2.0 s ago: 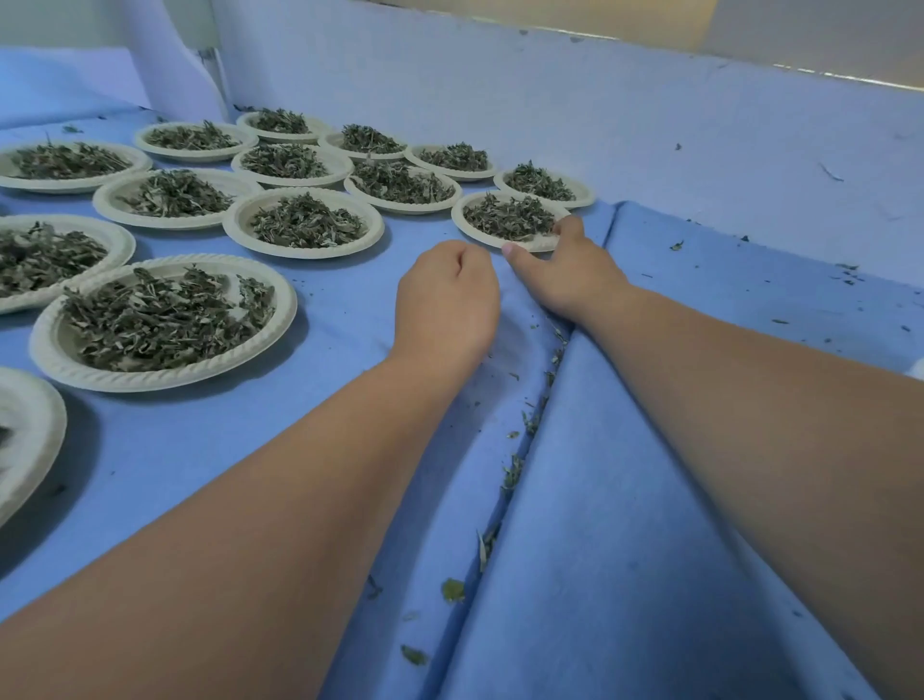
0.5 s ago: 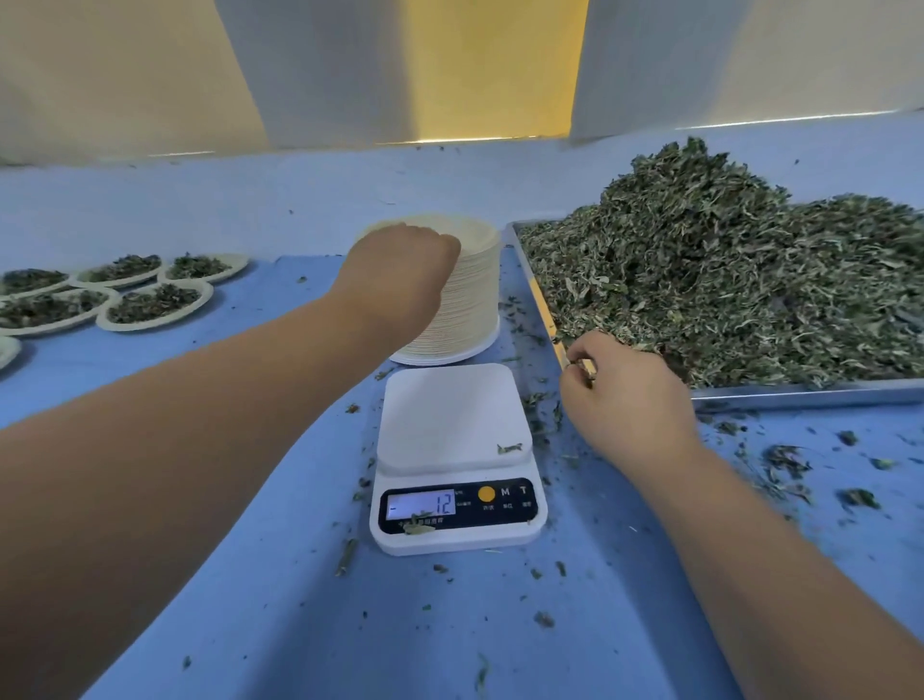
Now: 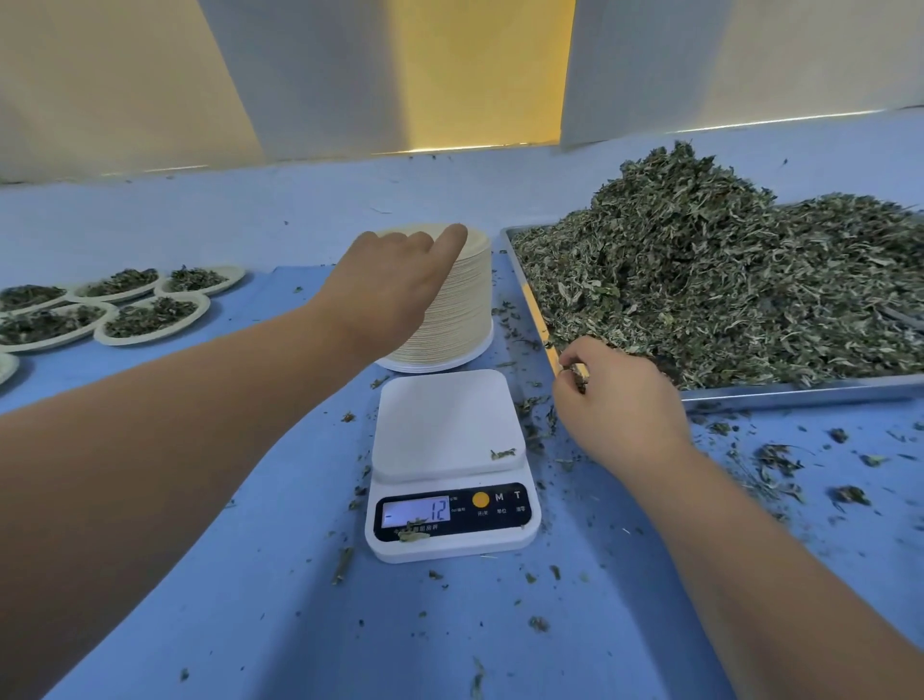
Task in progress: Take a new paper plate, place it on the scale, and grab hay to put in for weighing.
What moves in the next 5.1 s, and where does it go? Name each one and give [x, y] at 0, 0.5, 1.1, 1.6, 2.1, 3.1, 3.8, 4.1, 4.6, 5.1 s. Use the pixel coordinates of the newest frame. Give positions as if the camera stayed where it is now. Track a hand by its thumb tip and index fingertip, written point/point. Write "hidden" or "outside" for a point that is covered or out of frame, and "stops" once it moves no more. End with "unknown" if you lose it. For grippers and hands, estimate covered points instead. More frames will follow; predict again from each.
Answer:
beige paper plate: [433, 238] [435, 232] [469, 274] [439, 371] [437, 396] [441, 412] stops
left hand: [397, 275]/[447, 227] [388, 266]/[405, 254] [392, 290]/[420, 275] [361, 370]/[355, 344] [356, 405]/[355, 367] [337, 411]/[363, 392] stops
right hand: [569, 366]/[566, 365] [568, 365]/[566, 368] [568, 361]/[595, 282] [536, 370]/[520, 335] [554, 378]/[519, 365] [571, 375]/[551, 369] [579, 332]/[592, 321] [565, 336]/[588, 312] [586, 341]/[580, 345] [581, 361]/[604, 377]

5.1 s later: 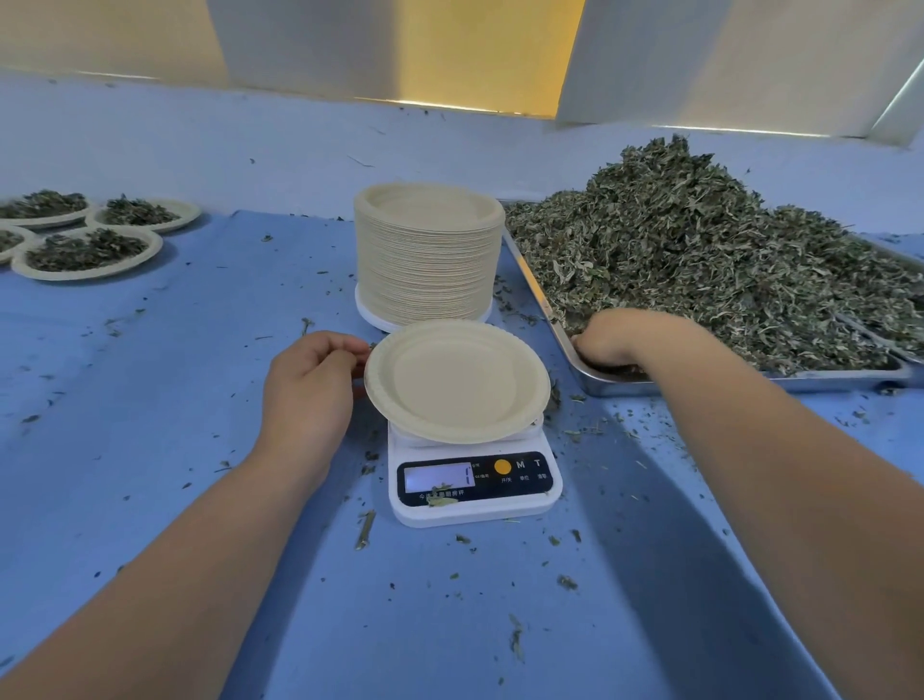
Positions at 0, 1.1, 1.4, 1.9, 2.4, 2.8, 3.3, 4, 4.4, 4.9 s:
handful of hay: [612, 361] [598, 336] [596, 316] [451, 371] [457, 378] stops
right hand: [579, 339]/[596, 356] [579, 303]/[609, 337] [573, 289]/[596, 322] [433, 314]/[432, 323] [501, 282]/[529, 334] [548, 294]/[569, 339] [565, 309]/[576, 307] [566, 327]/[586, 348] [560, 307]/[571, 327] [562, 335]/[620, 382]

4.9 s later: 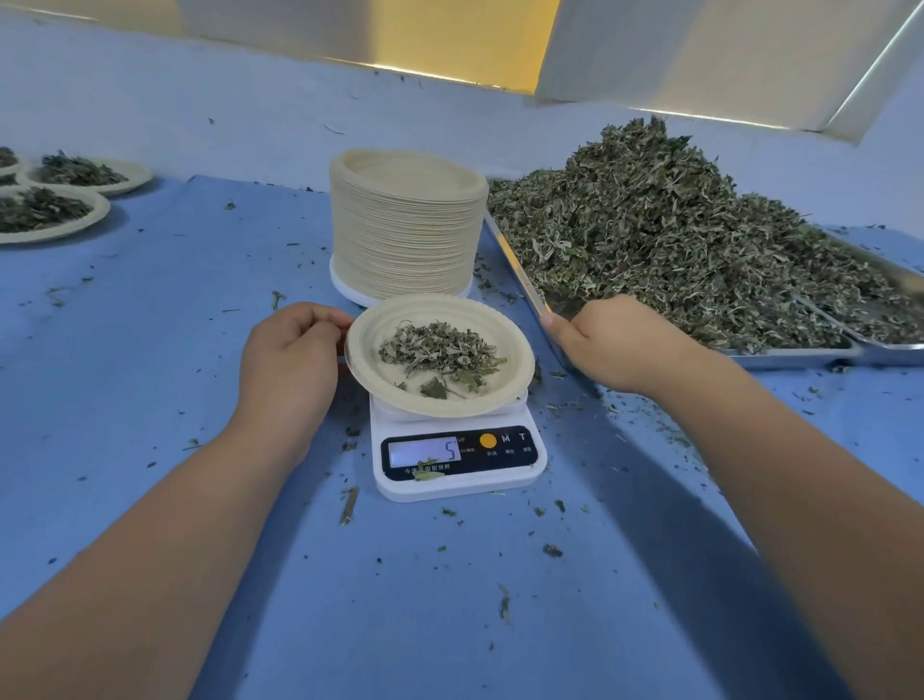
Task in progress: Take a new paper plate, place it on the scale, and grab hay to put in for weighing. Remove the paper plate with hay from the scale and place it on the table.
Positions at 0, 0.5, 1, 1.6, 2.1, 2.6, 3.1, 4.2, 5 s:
beige paper plate: [440, 354] [440, 354] [440, 354] [440, 354] [440, 354] [416, 348] [149, 333] outside outside
handful of hay: [440, 352] [440, 352] [440, 352] [440, 352] [440, 352] [412, 349] [146, 333] outside outside
handful of hay: hidden [561, 286] [437, 318] [437, 327] [437, 327] [409, 323] [157, 302] outside outside
left hand: [323, 337]/[359, 328] [313, 342]/[344, 326] [313, 341]/[338, 326] [315, 342]/[345, 330] [315, 338]/[347, 328] [332, 300]/[365, 290] [24, 306]/[65, 275] outside outside
right hand: [545, 311]/[601, 358] [534, 265]/[572, 298] [416, 247]/[452, 287] [536, 293]/[526, 316] [535, 299]/[531, 325] [490, 309]/[493, 337] [168, 411]/[220, 363] outside outside

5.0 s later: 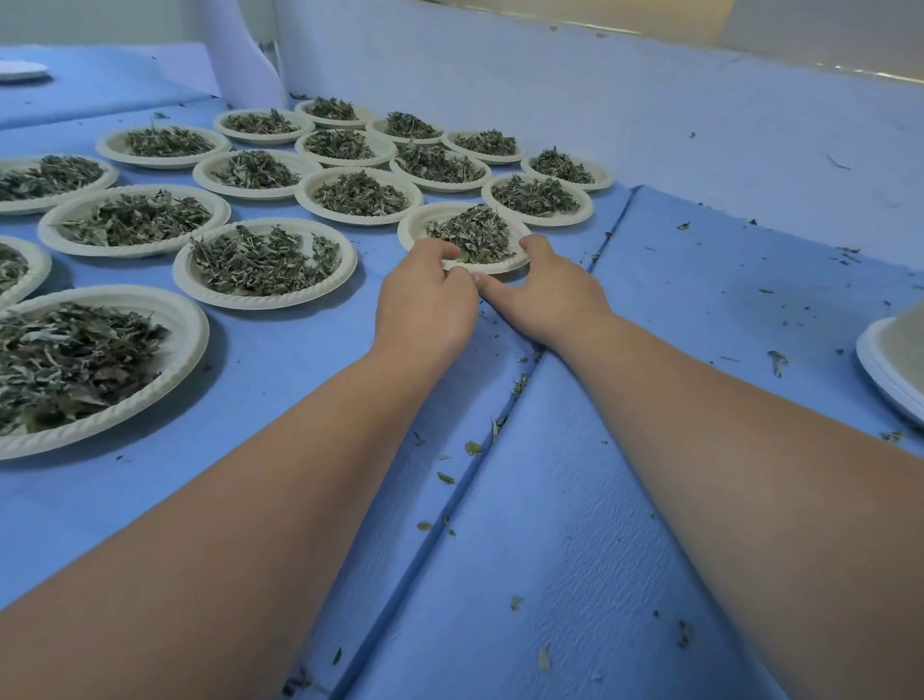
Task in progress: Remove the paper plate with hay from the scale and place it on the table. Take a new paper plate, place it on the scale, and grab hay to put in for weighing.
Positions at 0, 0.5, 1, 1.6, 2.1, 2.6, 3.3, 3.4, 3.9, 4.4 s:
left hand: [450, 272]/[458, 249] [649, 308]/[677, 271] outside outside outside outside outside outside outside outside
right hand: [473, 273]/[519, 244] [668, 295]/[662, 262] outside outside outside outside outside outside outside outside

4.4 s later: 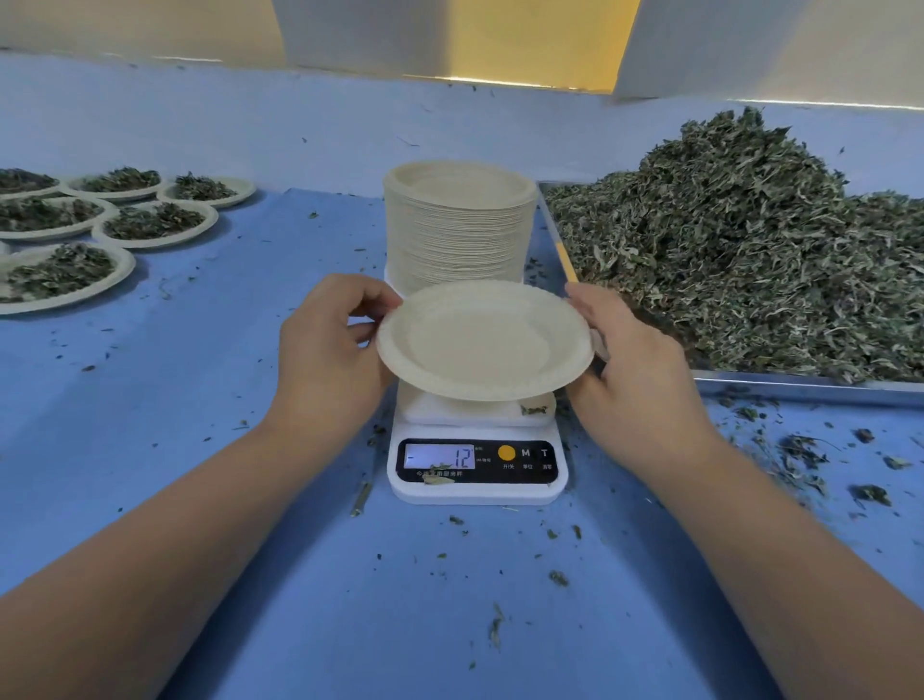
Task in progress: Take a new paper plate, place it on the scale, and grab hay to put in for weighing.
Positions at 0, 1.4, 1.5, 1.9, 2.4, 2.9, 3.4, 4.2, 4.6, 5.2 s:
beige paper plate: [484, 339] [473, 365] stops
handful of hay: hidden hidden hidden hidden hidden hidden hidden [629, 321] [474, 318] [482, 357]
left hand: [389, 334]/[400, 309] [353, 340]/[380, 328] [355, 340]/[382, 329] [357, 340]/[385, 331] [366, 339]/[398, 332] [369, 340]/[404, 331] [369, 340]/[401, 334] [365, 331]/[397, 328] stops
right hand: [562, 354]/[567, 283] [606, 372]/[583, 301] [607, 372]/[584, 303] [605, 369]/[581, 303] [704, 318]/[707, 321] [646, 337]/[670, 351] [603, 296]/[629, 296] [623, 258]/[632, 309] [461, 258]/[487, 305] [565, 293]/[556, 318]

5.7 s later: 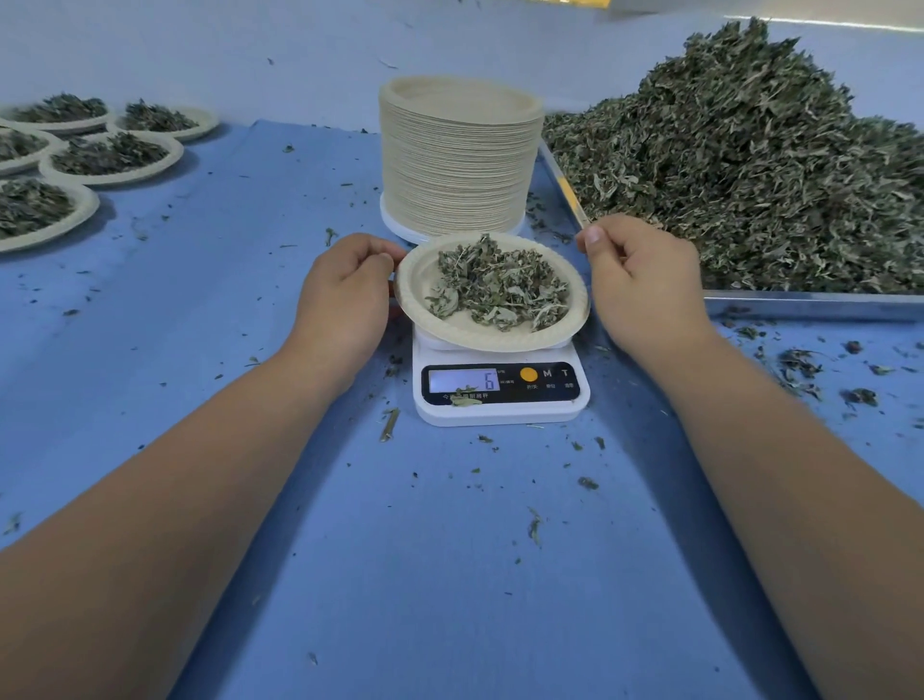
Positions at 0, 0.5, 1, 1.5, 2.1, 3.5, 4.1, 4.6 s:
left hand: [374, 262]/[406, 263] [373, 262]/[407, 261] [371, 256]/[402, 256] [367, 254]/[397, 252] stops
right hand: [600, 227]/[586, 250] [622, 238]/[604, 244] [624, 253]/[603, 240] [581, 199]/[601, 246] [608, 245]/[654, 283] [639, 250]/[668, 267] [663, 249]/[682, 282] [636, 257]/[666, 288]

